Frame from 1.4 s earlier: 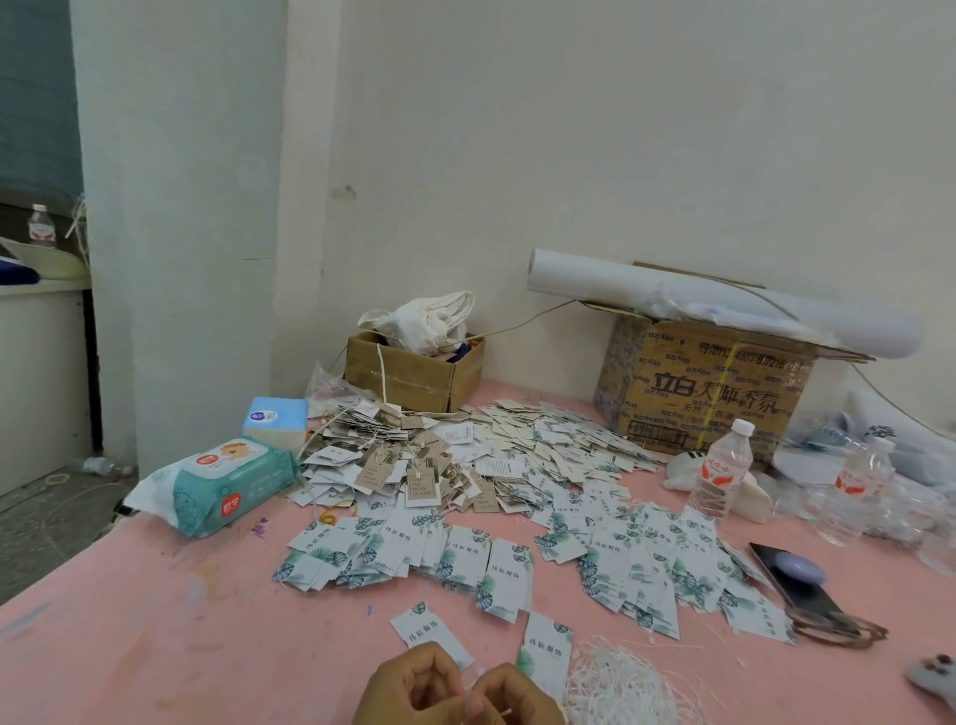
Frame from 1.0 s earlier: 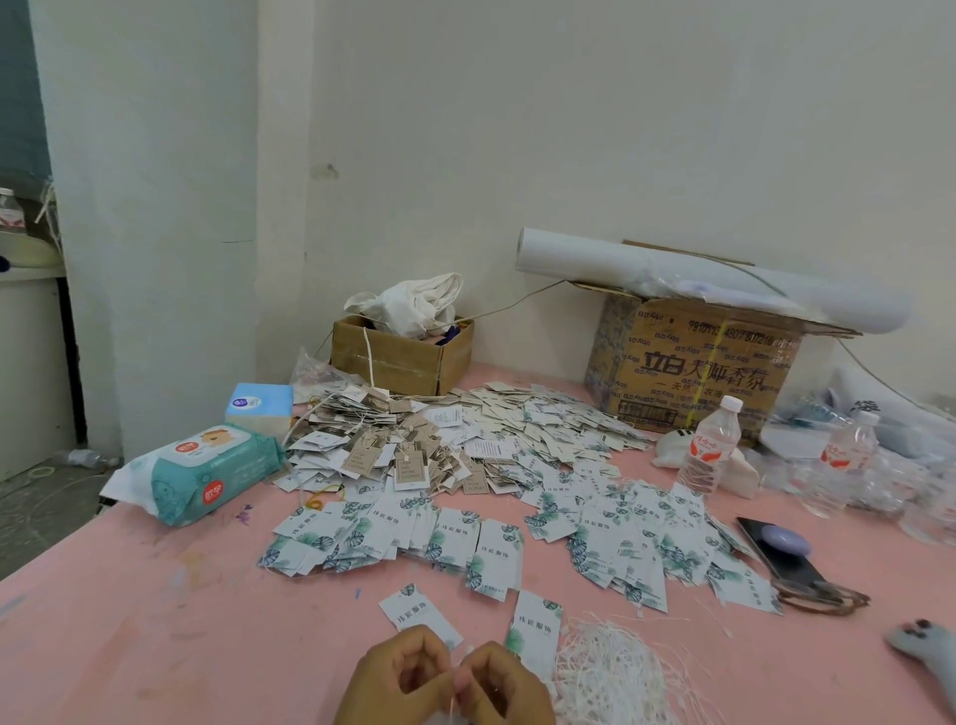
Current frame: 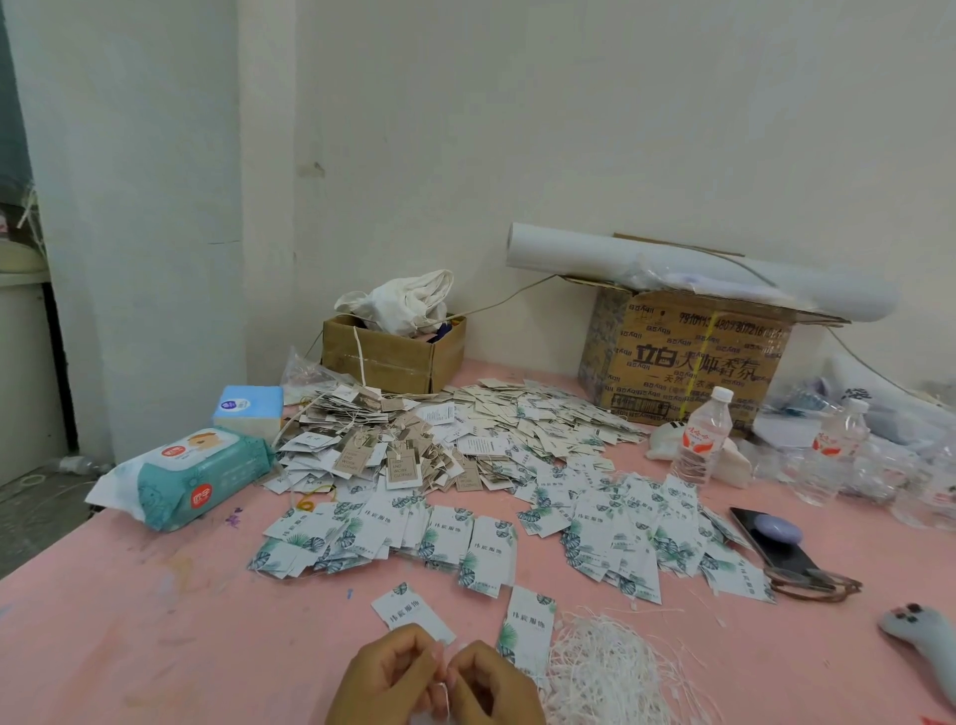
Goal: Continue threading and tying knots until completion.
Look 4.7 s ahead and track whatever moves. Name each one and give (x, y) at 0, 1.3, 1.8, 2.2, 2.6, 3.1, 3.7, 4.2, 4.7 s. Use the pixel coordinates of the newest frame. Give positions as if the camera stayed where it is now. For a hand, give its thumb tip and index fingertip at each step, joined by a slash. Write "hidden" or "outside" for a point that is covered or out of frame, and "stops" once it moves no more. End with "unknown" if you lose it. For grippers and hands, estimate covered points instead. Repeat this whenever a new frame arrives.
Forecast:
leaf-print paper tags with white string: (429, 719) outside outside outside outside outside outside outside outside
left hand: (445, 655)/(441, 682) (436, 656)/(439, 676) (432, 652)/(430, 673) (445, 665)/(433, 672) (452, 678)/(444, 683) (450, 679)/(442, 683) (453, 679)/(444, 685) (454, 675)/(451, 685) (454, 667)/(460, 672)
right hand: (433, 672)/(444, 700) (434, 669)/(444, 677) (440, 671)/(449, 683) (443, 670)/(449, 685) (450, 676)/(449, 687) (450, 677)/(451, 691) (449, 678)/(449, 690) (448, 675)/(444, 683) (454, 661)/(452, 667)

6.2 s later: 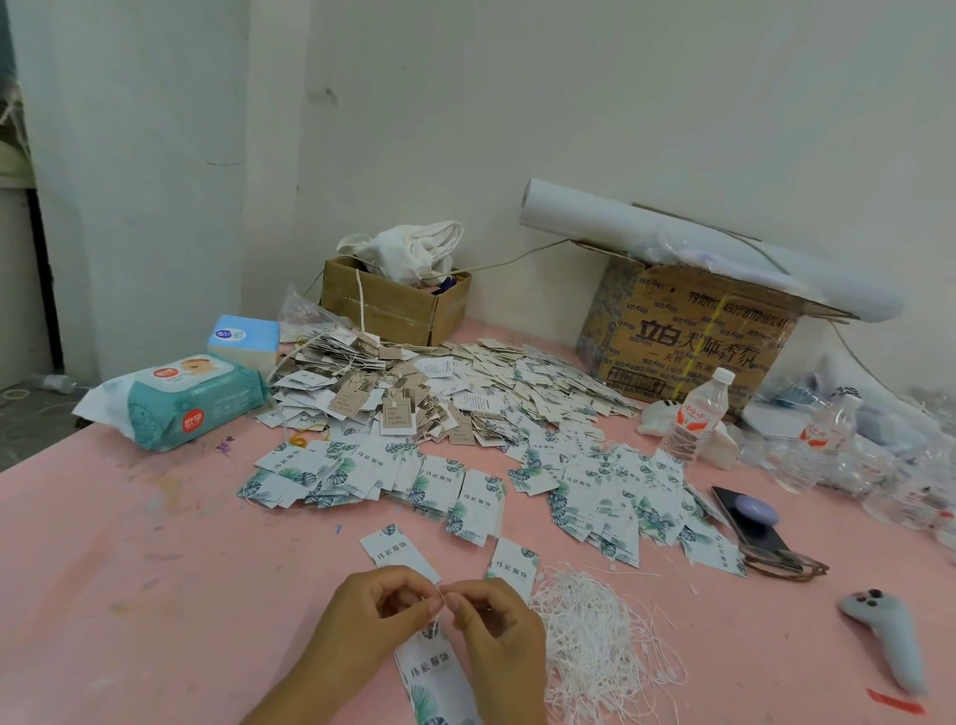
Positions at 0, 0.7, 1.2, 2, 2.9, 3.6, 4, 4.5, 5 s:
leaf-print paper tags with white string: (436, 680) (435, 680) (437, 686) (441, 694) (440, 692) (441, 708) (442, 707) (434, 696) (433, 699)
left hand: (444, 605)/(440, 604) (438, 607)/(440, 609) (439, 604)/(438, 608) (435, 602)/(438, 607) (435, 601)/(436, 606) (436, 618)/(433, 628) (438, 606)/(440, 616) (435, 585)/(435, 591) (439, 591)/(441, 584)
right hand: (440, 602)/(436, 596) (438, 600)/(436, 593) (438, 601)/(434, 602) (436, 604)/(432, 595) (434, 601)/(433, 596) (441, 607)/(422, 608) (450, 597)/(436, 589) (445, 593)/(449, 581) (441, 592)/(447, 588)

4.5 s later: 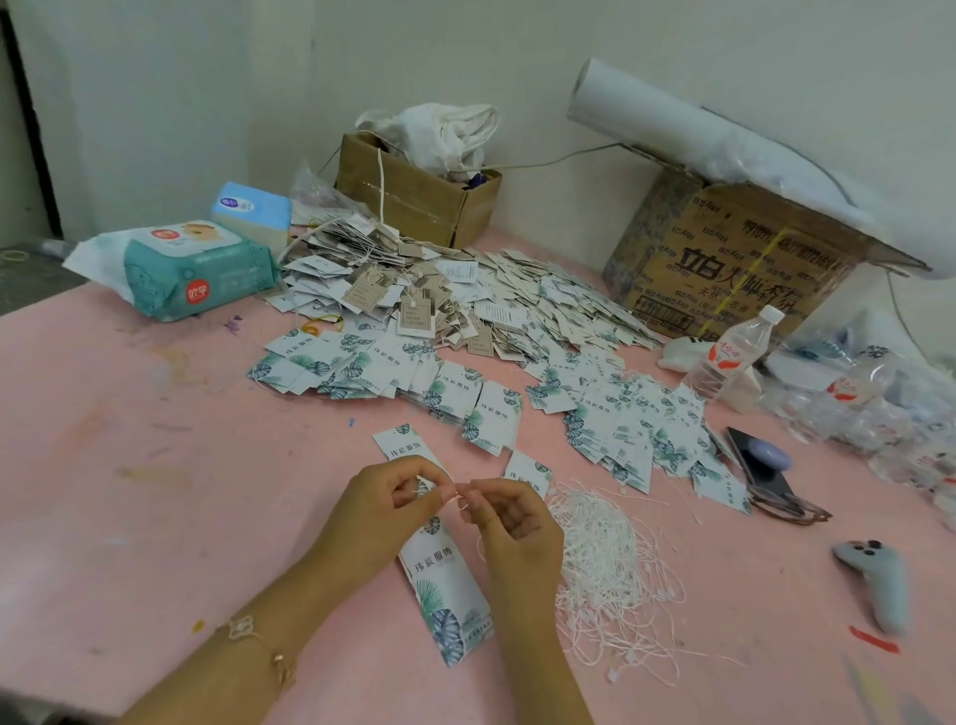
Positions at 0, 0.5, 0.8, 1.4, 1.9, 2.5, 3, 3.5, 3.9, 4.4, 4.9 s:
leaf-print paper tags with white string: (445, 589) (445, 591) (444, 588) (445, 586) (445, 591) (448, 592) (446, 589) (416, 527) (448, 505) (597, 421) hidden
left hand: (452, 487)/(452, 492) (458, 494)/(458, 487) (455, 491)/(456, 490) (464, 496)/(456, 493) (455, 494)/(455, 489) (462, 514)/(453, 507) (465, 507)/(465, 500) (386, 426)/(413, 428) (374, 428)/(384, 421) (398, 457)/(413, 445) (382, 458)/(398, 439)
right hand: (463, 496)/(469, 485) (460, 494)/(466, 491) (456, 497)/(463, 495) (459, 496)/(465, 497) (454, 497)/(461, 501) (451, 507)/(457, 514) (459, 500)/(459, 500) (426, 517)/(433, 498) (464, 501)/(465, 501) (607, 396)/(652, 402) (486, 512)/(505, 481)

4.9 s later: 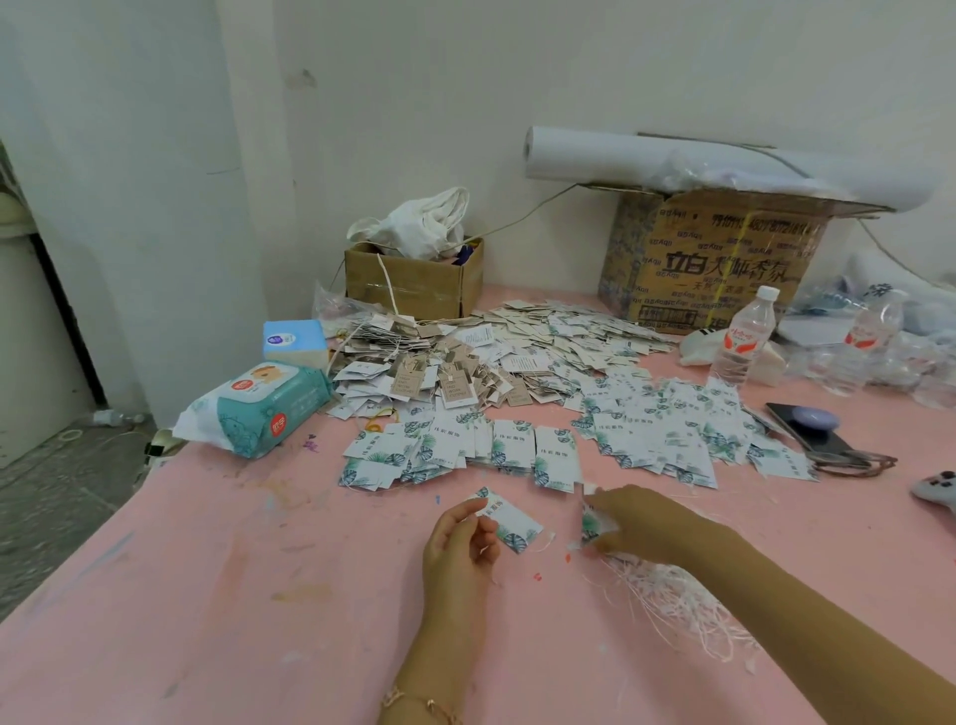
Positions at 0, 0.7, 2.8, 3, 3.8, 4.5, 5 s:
leaf-print paper tags: (506, 520) (506, 520) hidden (503, 534) (498, 546) (500, 552) (485, 547)
thin white tag string: hidden hidden hidden hidden (658, 511) (532, 537) (584, 511)
left hand: (479, 523)/(488, 502) (505, 516)/(527, 513) unknown
right hand: (581, 546)/(586, 513) (628, 501)/(594, 479) unknown

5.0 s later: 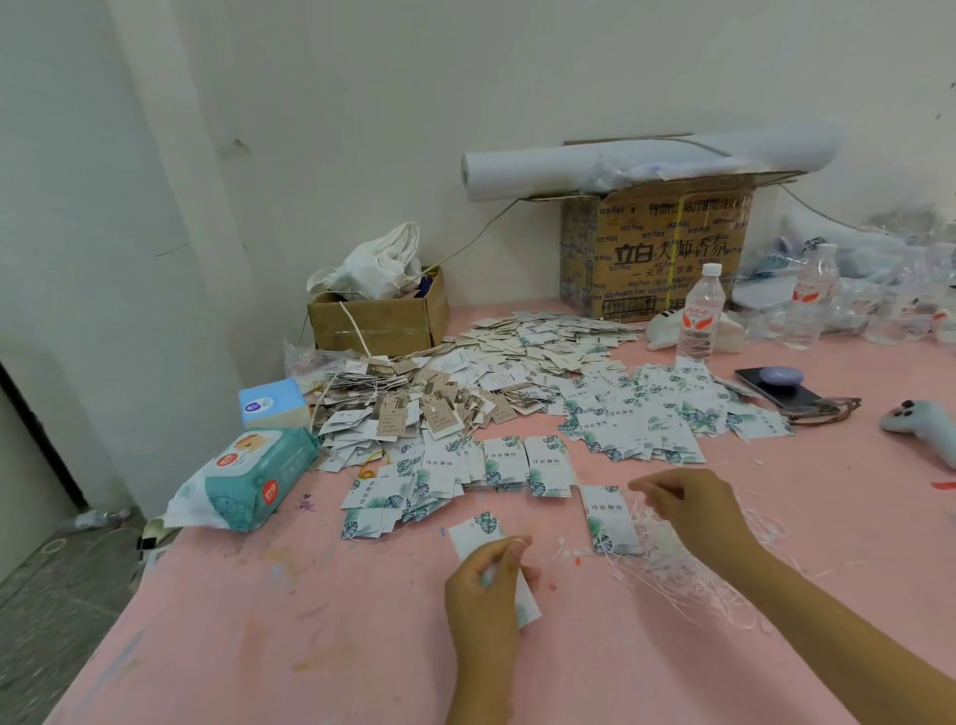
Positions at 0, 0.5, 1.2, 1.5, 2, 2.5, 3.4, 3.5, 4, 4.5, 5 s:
leaf-print paper tags: (494, 570) (502, 569) (486, 567) (506, 573) (519, 573) (532, 588) (535, 591) (536, 590) (542, 590) (553, 599) (554, 614)
thin white tag string: (583, 513) (530, 542) (554, 542) (543, 561) (539, 533) (534, 525) (537, 535) (539, 532) (550, 531) (558, 534) (547, 553)
left hand: (519, 542)/(530, 538) (538, 549)/(541, 543) (508, 542)/(520, 543) (533, 552)/(549, 558) (519, 540)/(507, 499) (532, 551)/(531, 512) (530, 550)/(549, 539) (532, 550)/(553, 539) (541, 549)/(554, 516) (552, 562)/(564, 535) (537, 563)/(549, 553)
right hand: (640, 483)/(629, 481) (521, 569)/(499, 528) (587, 510)/(585, 520) (529, 576)/(522, 522) (538, 536)/(536, 533) (541, 527)/(536, 521) (539, 539)/(543, 543) (543, 537)/(546, 539) (534, 539)/(541, 536) (546, 546)/(560, 550) (543, 558)/(552, 568)

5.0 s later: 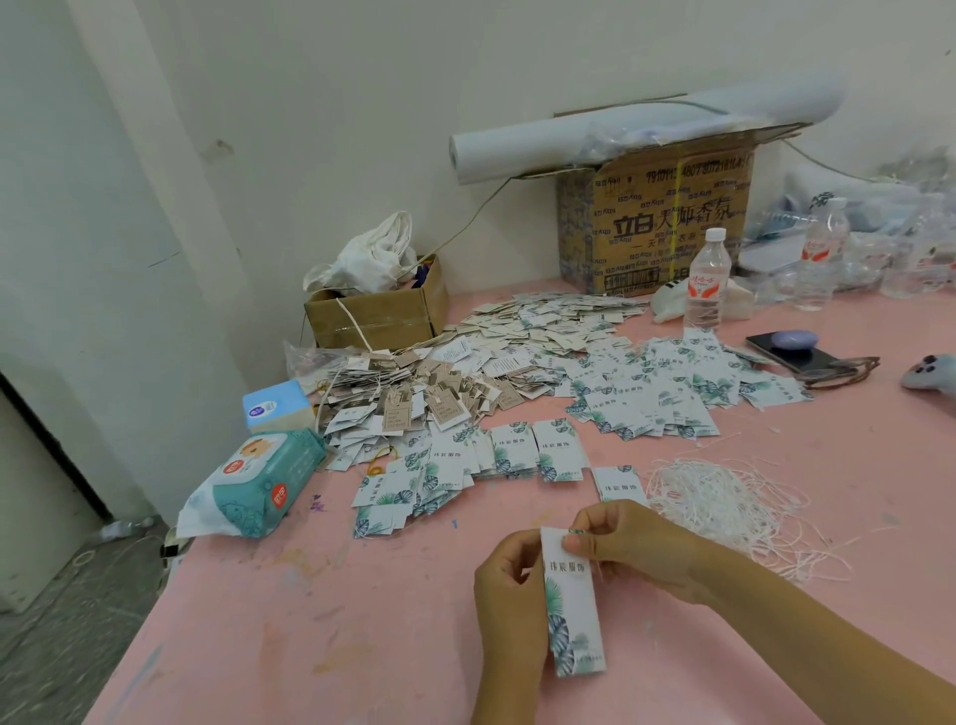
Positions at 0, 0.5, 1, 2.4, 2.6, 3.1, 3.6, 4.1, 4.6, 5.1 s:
leaf-print paper tags: (572, 601) (622, 608) (588, 591) (598, 616) stops
thin white tag string: (562, 540) (535, 550) (550, 533) (553, 534) stops
left hand: (552, 550)/(563, 540) (488, 536)/(492, 537) (521, 527)/(525, 527) (554, 541)/(560, 538) (549, 541)/(551, 532) (554, 540)/(560, 534) (560, 542)/(569, 538) (563, 544)/(573, 546) (560, 537)/(565, 532) (560, 533)/(568, 534)
right hand: (557, 546)/(567, 555) (595, 535)/(579, 545) (569, 512)/(579, 511) (553, 533)/(546, 529) (556, 524)/(555, 521) (545, 524)/(556, 529) (550, 526)/(557, 533) (550, 531)/(559, 539) (561, 535)/(558, 530) (556, 533)/(553, 533)

